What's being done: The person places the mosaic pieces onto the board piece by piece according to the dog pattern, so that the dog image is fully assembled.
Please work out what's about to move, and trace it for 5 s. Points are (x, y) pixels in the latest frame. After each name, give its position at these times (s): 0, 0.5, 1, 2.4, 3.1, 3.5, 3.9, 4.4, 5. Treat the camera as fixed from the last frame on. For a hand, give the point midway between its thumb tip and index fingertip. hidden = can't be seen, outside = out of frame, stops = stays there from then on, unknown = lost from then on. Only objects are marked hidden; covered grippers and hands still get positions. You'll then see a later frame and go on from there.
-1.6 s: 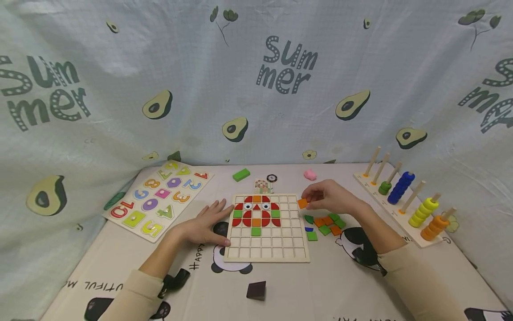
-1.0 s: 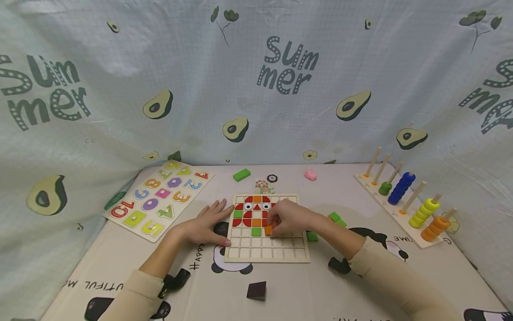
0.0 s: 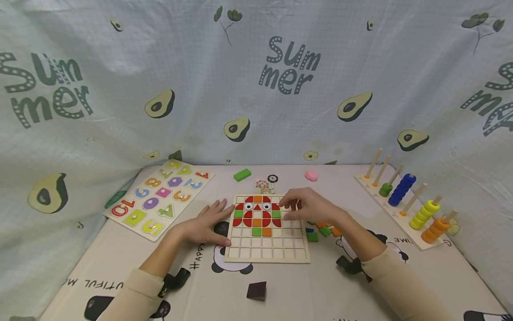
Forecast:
orange square tile: (328, 221) (328, 221) (327, 219) (276, 230) stops
dark green quarter-circle tile: (310, 220) (310, 220) (310, 220) (310, 220) (310, 220) (310, 220) (310, 220) (312, 216) (299, 208)
right hand: (279, 214) (321, 216) (321, 220) (271, 228) (270, 231) (277, 218) (305, 217) (310, 216) (294, 210)

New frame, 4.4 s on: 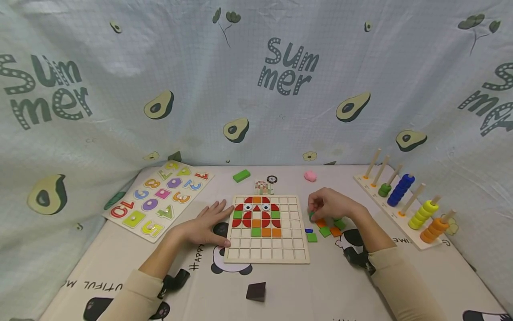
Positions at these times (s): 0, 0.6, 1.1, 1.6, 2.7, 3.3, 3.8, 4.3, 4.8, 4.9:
dark green quarter-circle tile: (311, 217) (298, 208) (287, 231) stops
small blue semicircle tile: (309, 231) (309, 231) hidden hidden (307, 230) (311, 226) (301, 226) (297, 235) stops
right hand: (309, 216) (294, 211) (282, 234) (281, 235) (304, 231) (307, 228) (298, 228) (292, 237) stops

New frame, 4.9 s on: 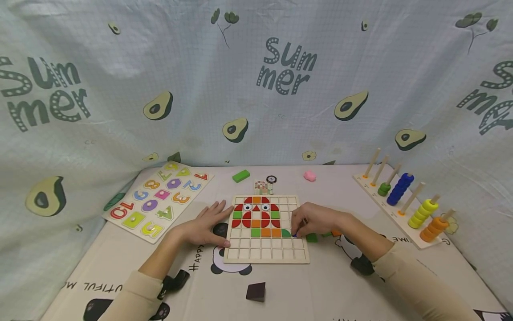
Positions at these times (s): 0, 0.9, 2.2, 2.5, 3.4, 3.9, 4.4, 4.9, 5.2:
green square tile: hidden (335, 216) (254, 237) (252, 242) stops
orange square tile: hidden (321, 222) (321, 222) (321, 222) (321, 222) (321, 222) (321, 222) (301, 211) (273, 229)
right hand: (291, 237) (329, 215) (249, 236) (247, 241) (270, 225) (315, 220) (317, 221) (295, 210) (270, 226)

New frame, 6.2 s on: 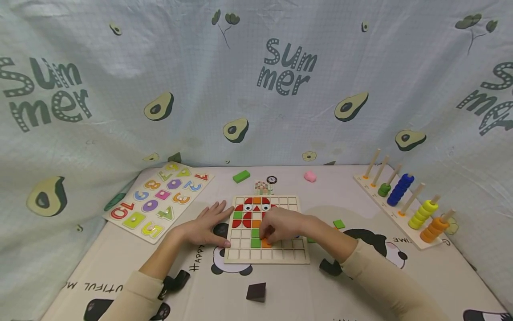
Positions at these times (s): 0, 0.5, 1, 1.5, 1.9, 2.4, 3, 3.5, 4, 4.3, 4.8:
orange square tile: (335, 232) (335, 232) (335, 232) (332, 229) (327, 219) (299, 214) (277, 241) stops
right hand: (260, 241) (300, 212) (324, 217) (328, 231) (321, 220) (296, 213) (272, 241) (271, 242) (307, 209) (329, 215) (334, 223)

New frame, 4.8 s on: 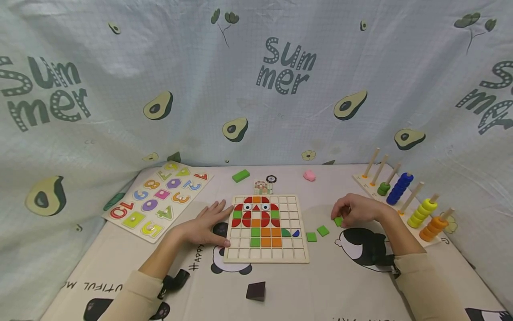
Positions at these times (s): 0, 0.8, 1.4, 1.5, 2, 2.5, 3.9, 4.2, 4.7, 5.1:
green square tile: (338, 221) (327, 208) (287, 232) (287, 238) (288, 242) stops
green square tile: (323, 231) (323, 231) (323, 231) (323, 231) (323, 231) (323, 231) (319, 223) (296, 209) (257, 243) (255, 253)
right hand: (333, 222) (323, 206) (286, 230) (284, 236) (282, 241) (282, 240) (315, 222) (293, 211) (253, 239) (249, 251)

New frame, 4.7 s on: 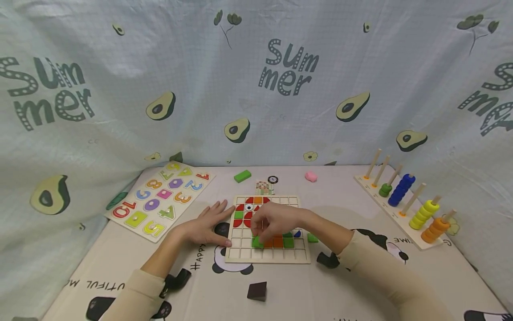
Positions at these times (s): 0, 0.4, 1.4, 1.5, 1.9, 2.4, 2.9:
green square tile: (313, 238) (313, 238) (313, 238) (313, 238) (312, 237) (317, 230) (312, 220)
right hand: (255, 239) (250, 251) (278, 224) (288, 223) (309, 235) (312, 231) (310, 219)

